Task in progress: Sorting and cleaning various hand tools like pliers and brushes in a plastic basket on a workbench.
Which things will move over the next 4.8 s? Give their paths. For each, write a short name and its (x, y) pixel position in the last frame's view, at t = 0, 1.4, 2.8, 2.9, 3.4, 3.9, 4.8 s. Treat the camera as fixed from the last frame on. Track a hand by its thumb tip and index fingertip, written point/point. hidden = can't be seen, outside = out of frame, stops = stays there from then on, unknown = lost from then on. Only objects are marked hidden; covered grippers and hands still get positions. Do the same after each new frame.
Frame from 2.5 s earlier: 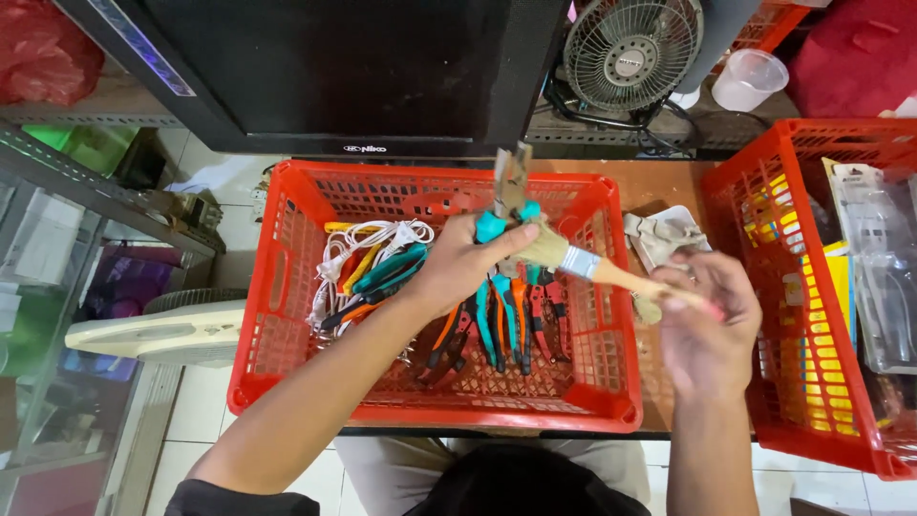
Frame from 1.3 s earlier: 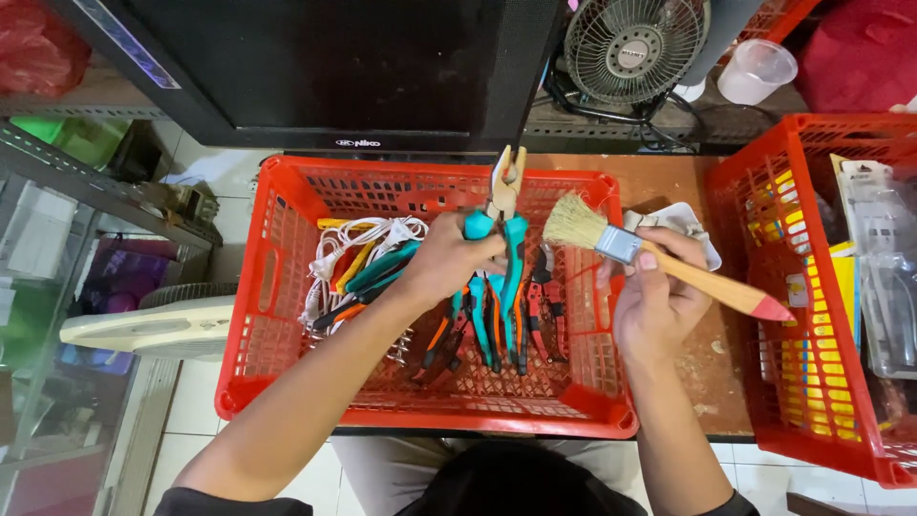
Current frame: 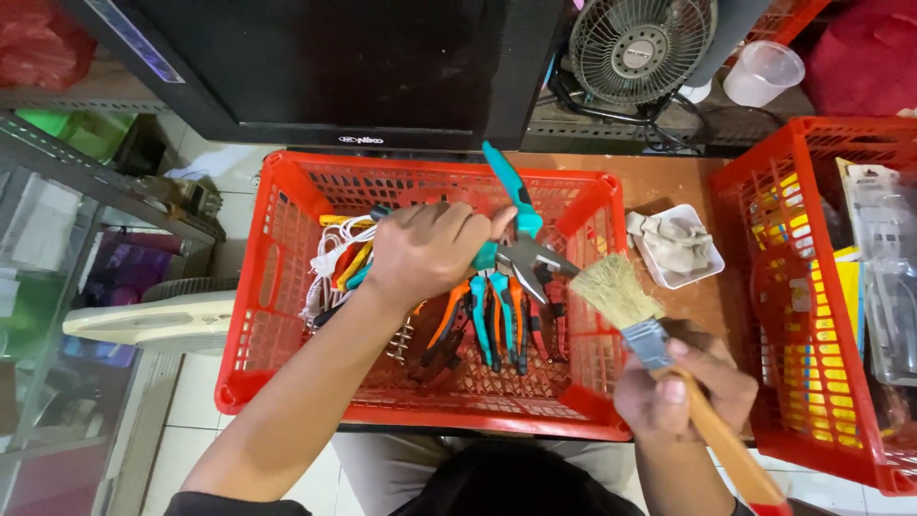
teal-handled combination pliers: (504, 241) (511, 221) (512, 250) (512, 250) (518, 245) (521, 246) (503, 236)
wooden paintbrush with red tip: (673, 380) (649, 309) (605, 345) (597, 338) (632, 334) (584, 353) (741, 326)
left hand: (513, 214)/(458, 247) (499, 242)/(511, 252) (520, 272)/(500, 244) (522, 273)/(502, 245) (502, 271)/(498, 238) (498, 239)/(489, 262) (522, 273)/(494, 242)
right hand: (677, 369)/(680, 349) (641, 306)/(632, 277) (587, 337)/(582, 311) (581, 331)/(573, 309) (640, 289)/(651, 273) (578, 342)/(575, 325) (726, 293)/(732, 280)

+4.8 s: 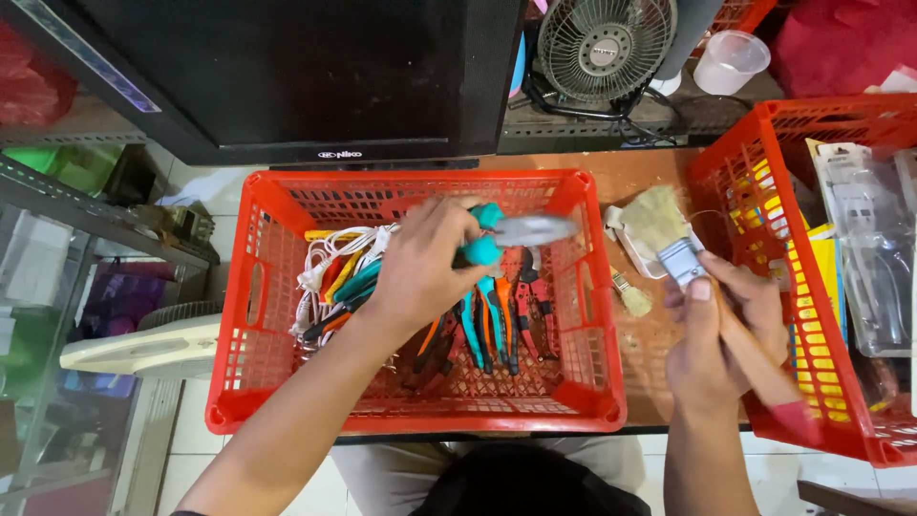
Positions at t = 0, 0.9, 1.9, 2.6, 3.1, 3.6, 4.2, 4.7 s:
teal-handled combination pliers: (481, 236) (490, 291) (515, 281) (492, 249) (459, 228) (457, 235) (462, 226) (467, 229)
wooden paintbrush with red tip: (716, 308) (659, 339) (628, 247) (575, 308) (561, 324) (634, 279) (562, 312) (545, 314)
left hand: (503, 272)/(472, 244) (479, 295)/(507, 272) (529, 333)/(534, 305) (509, 282)/(484, 279) (493, 263)/(469, 257) (464, 271)/(461, 229) (467, 241)/(451, 193) (474, 252)/(452, 194)
right hand: (700, 277)/(706, 264) (621, 334)/(609, 322) (551, 249)/(603, 233) (565, 302)/(541, 276) (543, 312)/(554, 292) (620, 259)/(628, 246) (532, 301)/(530, 292) (595, 260)/(603, 241)

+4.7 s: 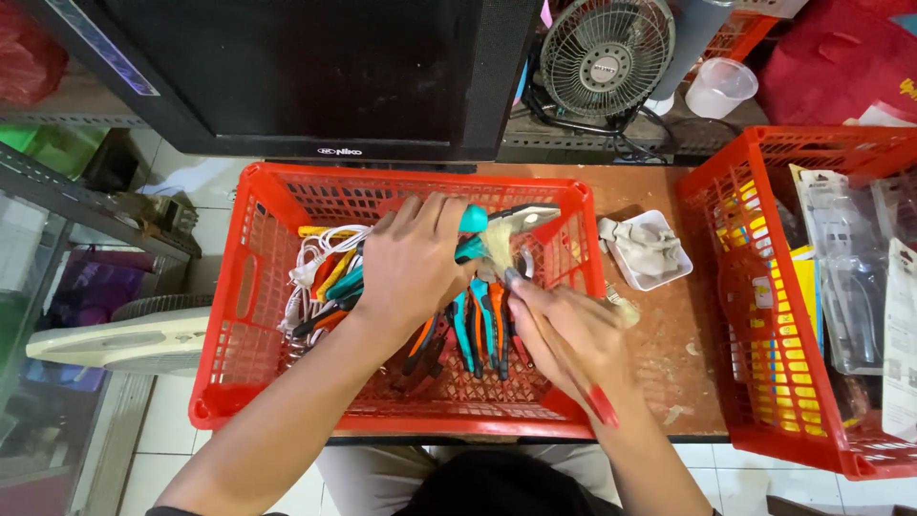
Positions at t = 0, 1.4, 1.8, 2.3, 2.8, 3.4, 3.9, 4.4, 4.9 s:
teal-handled combination pliers: (470, 234) (448, 289) (460, 277) (450, 234) (455, 222) (506, 239) (509, 248) (529, 276) (488, 209)
wooden paintbrush with red tip: (545, 321) (616, 381) (625, 345) (614, 346) (648, 334) (638, 334) (641, 285) (620, 164) (604, 331)
left hand: (475, 257)/(459, 198) (484, 302)/(453, 308) (468, 283)/(439, 273) (459, 235)/(433, 217) (453, 228)/(432, 219) (464, 247)/(481, 238) (484, 256)/(491, 249) (504, 266)/(515, 268) (465, 213)/(475, 241)
right hand: (596, 270)/(605, 252) (580, 346)/(572, 331) (585, 325)/(578, 312) (582, 305)/(573, 297) (669, 319)/(643, 309) (621, 308)/(594, 302) (636, 262)/(616, 249) (583, 160)/(587, 164) (614, 299)/(602, 278)

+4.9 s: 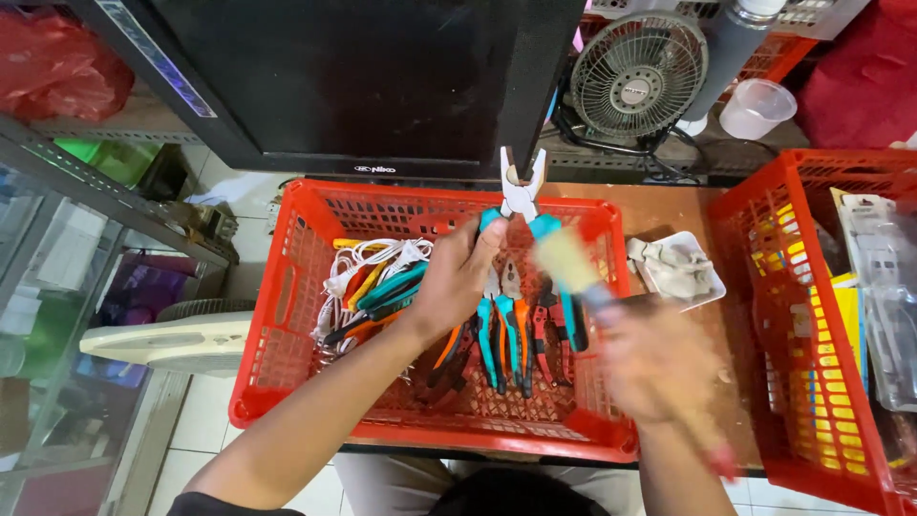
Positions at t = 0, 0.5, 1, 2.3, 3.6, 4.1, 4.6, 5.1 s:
teal-handled combination pliers: (519, 225) (520, 220) (520, 207) (500, 215) (526, 268) (517, 249) (511, 224) (495, 213)
wooden paintbrush with red tip: (633, 350) (565, 338) (538, 316) (653, 303) (715, 352) (716, 366) stops
off-white cleaning cloth: (672, 268) (672, 268) (672, 268) (672, 268) (672, 268) (673, 249) (613, 263) (547, 285)
left hand: (496, 228)/(504, 256) (493, 219)/(511, 252) (471, 230)/(486, 255) (467, 203)/(480, 249) (547, 276)/(500, 292) (532, 264)/(493, 282) (547, 265)/(509, 257) (547, 256)/(497, 241)
right hand: (644, 317)/(632, 296) (551, 317)/(545, 302) (514, 301)/(509, 287) (580, 279)/(573, 266) (685, 338)/(697, 319) (675, 266)/(673, 255) (625, 241)/(623, 227) (547, 285)/(548, 259)

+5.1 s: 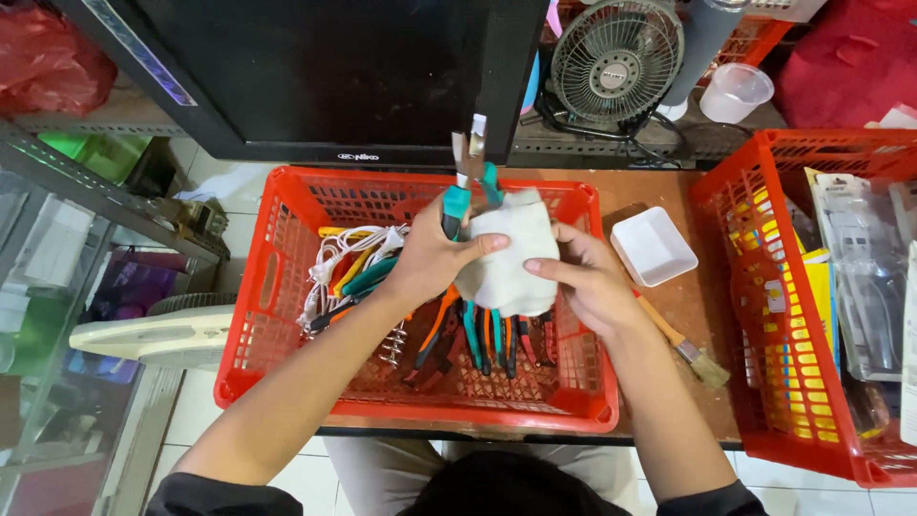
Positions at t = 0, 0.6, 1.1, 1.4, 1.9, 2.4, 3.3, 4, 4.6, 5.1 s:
teal-handled combination pliers: (468, 193) (480, 204) (490, 219) (485, 210) (502, 245) (528, 261) (513, 258) (505, 227) (512, 240) (515, 242)
off-white cleaning cloth: (510, 255) (517, 268) (511, 282) (507, 287) (562, 254) (557, 261) (557, 266) (555, 273) (538, 280) (537, 279)
left hand: (519, 234)/(471, 221) (497, 223)/(476, 229) (503, 249)/(496, 245) (505, 238)/(483, 243) (511, 248)/(467, 276) (535, 269)/(496, 294) (530, 275)/(508, 263) (477, 225)/(479, 236) (486, 235)/(494, 237) (495, 240)/(511, 233)
right hand: (523, 265)/(524, 239) (537, 273)/(548, 279) (505, 263)/(530, 231) (504, 289)/(517, 298) (591, 245)/(576, 201) (544, 235)/(551, 230) (569, 231)/(568, 232) (557, 237)/(560, 229) (518, 259)/(522, 256) (533, 251)/(530, 252)

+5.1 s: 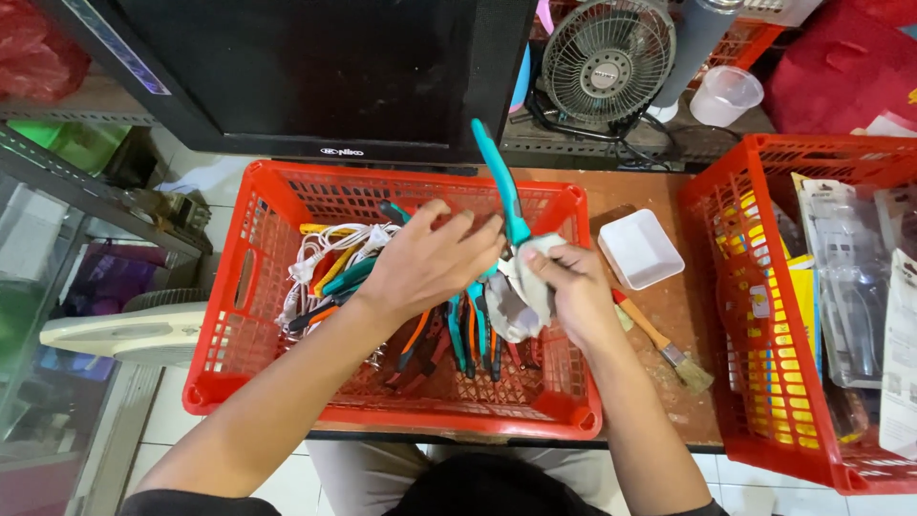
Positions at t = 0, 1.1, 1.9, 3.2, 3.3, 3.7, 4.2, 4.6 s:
teal-handled combination pliers: (502, 247) (522, 245) (509, 260) (521, 271) (526, 273) (525, 275) (498, 258) (500, 256)
off-white cleaning cloth: (523, 287) (535, 280) (544, 278) (545, 277) (552, 274) (556, 266) (540, 274) (534, 268)
left hand: (481, 244)/(498, 238) (523, 275)/(491, 186) (531, 316)/(483, 229) (531, 309)/(505, 287) (542, 319)/(511, 289) (544, 310)/(511, 288) (507, 278)/(484, 243) (511, 277)/(493, 254)
right hand: (520, 256)/(518, 257) (566, 239)/(560, 245) (540, 246)/(539, 247) (552, 244)/(544, 235) (561, 245)/(547, 240) (565, 236)/(568, 221) (542, 238)/(541, 245) (548, 251)/(541, 215)

